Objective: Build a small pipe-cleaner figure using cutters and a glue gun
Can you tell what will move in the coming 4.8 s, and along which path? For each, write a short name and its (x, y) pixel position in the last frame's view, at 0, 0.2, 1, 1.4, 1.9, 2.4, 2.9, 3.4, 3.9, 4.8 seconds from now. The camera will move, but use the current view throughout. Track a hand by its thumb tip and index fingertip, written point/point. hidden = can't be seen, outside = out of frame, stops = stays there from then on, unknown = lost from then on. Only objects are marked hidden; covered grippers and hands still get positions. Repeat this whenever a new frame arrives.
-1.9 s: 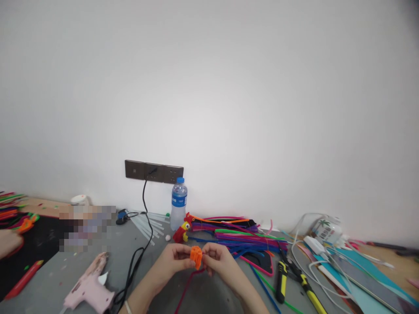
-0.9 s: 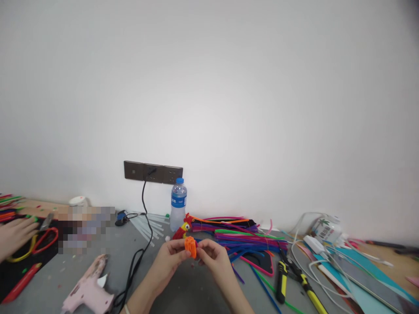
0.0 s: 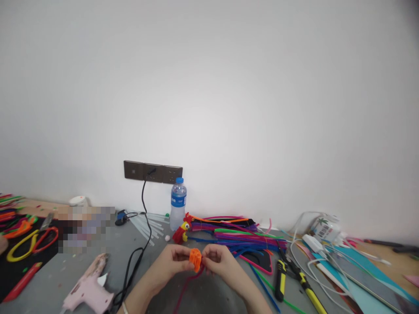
orange pipe-cleaner coil: (195, 259) (195, 259) (191, 249) (193, 250) (193, 250) (194, 250) (192, 248) (188, 240) stops
magenta pipe-cleaner spiral with tail: (201, 266) (201, 266) (198, 248) (199, 255) (199, 248) (200, 251) (198, 246) (205, 239) (193, 245) (191, 245)
left hand: (197, 268)/(200, 259) (197, 267)/(200, 259) (192, 256)/(196, 247) (195, 258)/(198, 251) (195, 256)/(198, 247) (195, 255)/(198, 248) (194, 256)/(196, 248) (189, 246)/(188, 240) (187, 243)/(185, 241) (185, 246)/(185, 244)
right hand: (198, 261)/(203, 263) (197, 260)/(202, 262) (197, 248)/(200, 254) (196, 251)/(201, 256) (199, 244)/(202, 251) (196, 249)/(199, 254) (198, 246)/(199, 250) (208, 240)/(209, 247) (196, 246)/(196, 254) (195, 246)/(196, 255)

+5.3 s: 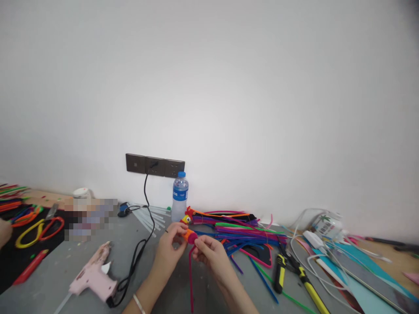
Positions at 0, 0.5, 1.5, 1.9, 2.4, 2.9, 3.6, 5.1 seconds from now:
orange pipe-cleaner coil: (188, 235) (188, 235) (188, 233) (188, 234) (188, 234) (189, 235) (189, 234) (186, 249)
magenta pipe-cleaner spiral with tail: (192, 237) (193, 237) (193, 238) (193, 237) (195, 236) (193, 237) (196, 234) (186, 261)
left hand: (185, 239)/(187, 237) (186, 240)/(188, 235) (184, 237)/(188, 235) (183, 237)/(187, 236) (186, 238)/(189, 236) (185, 238)/(189, 239) (188, 237)/(190, 235) (189, 250)/(189, 250)
right hand: (196, 239)/(196, 247) (196, 239)/(197, 246) (196, 239)/(198, 247) (196, 239)/(197, 247) (198, 237)/(199, 244) (196, 239)/(197, 247) (199, 238)/(200, 247) (213, 235)/(212, 233)

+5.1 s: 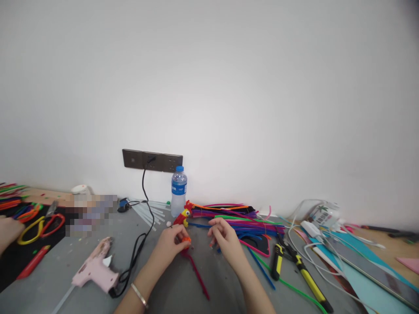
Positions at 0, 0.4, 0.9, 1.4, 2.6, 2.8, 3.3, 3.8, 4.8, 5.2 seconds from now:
orange pipe-cleaner coil: (186, 242) (186, 242) (184, 241) (185, 240) (181, 228) (177, 221) (178, 222) (181, 220) (187, 229) (187, 230)
magenta pipe-cleaner spiral with tail: (185, 253) (185, 252) (186, 250) (186, 251) (185, 237) (176, 230) (181, 226) (186, 214) (195, 227) (195, 228)
left hand: (189, 242)/(188, 242) (188, 243)/(185, 244) (185, 243)/(182, 243) (186, 243)/(183, 242) (180, 221)/(179, 215) (176, 220)/(177, 217) (177, 223)/(178, 218) (182, 224)/(176, 221) (189, 235)/(188, 228) (189, 236)/(187, 230)
right hand: (212, 227)/(211, 226) (203, 231)/(203, 230) (191, 243)/(187, 242) (188, 247)/(185, 238) (211, 223)/(208, 213) (216, 220)/(216, 211) (206, 223)/(204, 222) (195, 237)/(197, 220) (200, 232)/(200, 239) (200, 233)/(201, 240)

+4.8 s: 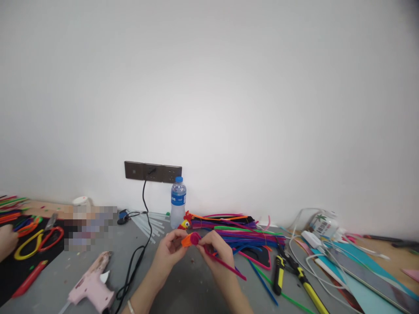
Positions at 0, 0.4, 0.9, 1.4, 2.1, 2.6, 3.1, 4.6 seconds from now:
right hand: (200, 243)/(200, 250) (200, 244)/(201, 252) (201, 244)/(202, 252) (199, 245)/(203, 252) (203, 237)/(205, 244) (199, 245)/(202, 250) (193, 249)/(195, 253) (201, 243)/(200, 248)

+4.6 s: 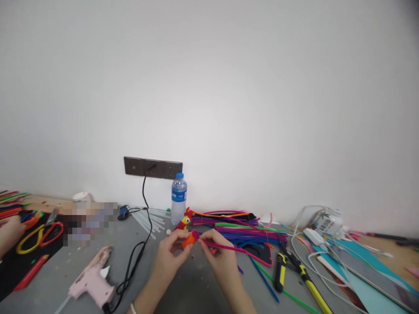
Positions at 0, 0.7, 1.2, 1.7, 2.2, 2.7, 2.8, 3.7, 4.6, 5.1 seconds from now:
orange pipe-cleaner coil: (188, 241) (190, 242) (185, 238) (185, 247) stops
magenta pipe-cleaner spiral with tail: (195, 235) (197, 237) (193, 241) (185, 259) stops
left hand: (190, 243)/(191, 239) (191, 246)/(194, 239) (187, 239)/(185, 230) (184, 251)/(189, 247) (186, 246)/(188, 250) (187, 246)/(187, 252) (187, 246)/(188, 251) (185, 244)/(186, 250) (186, 244)/(183, 238) (187, 246)/(187, 243)
right hand: (201, 239)/(200, 244) (203, 241)/(203, 247) (200, 248)/(200, 252) (194, 281)/(188, 271) (196, 279)/(188, 271) (202, 263)/(199, 261) (202, 263)/(201, 262) (193, 253)/(185, 242) (189, 250)/(187, 247) (190, 250)/(186, 252)

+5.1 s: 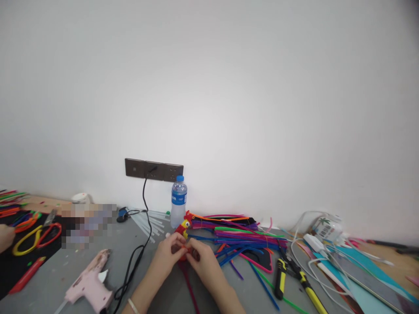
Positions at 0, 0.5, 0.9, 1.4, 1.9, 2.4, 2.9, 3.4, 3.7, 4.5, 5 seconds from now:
right hand: (189, 254)/(186, 256) (188, 254)/(185, 255) (189, 252)/(186, 255) (189, 253)/(185, 251) (188, 250)/(184, 250) (189, 253)/(183, 251) (189, 254)/(182, 247) (189, 254)/(182, 249) stops

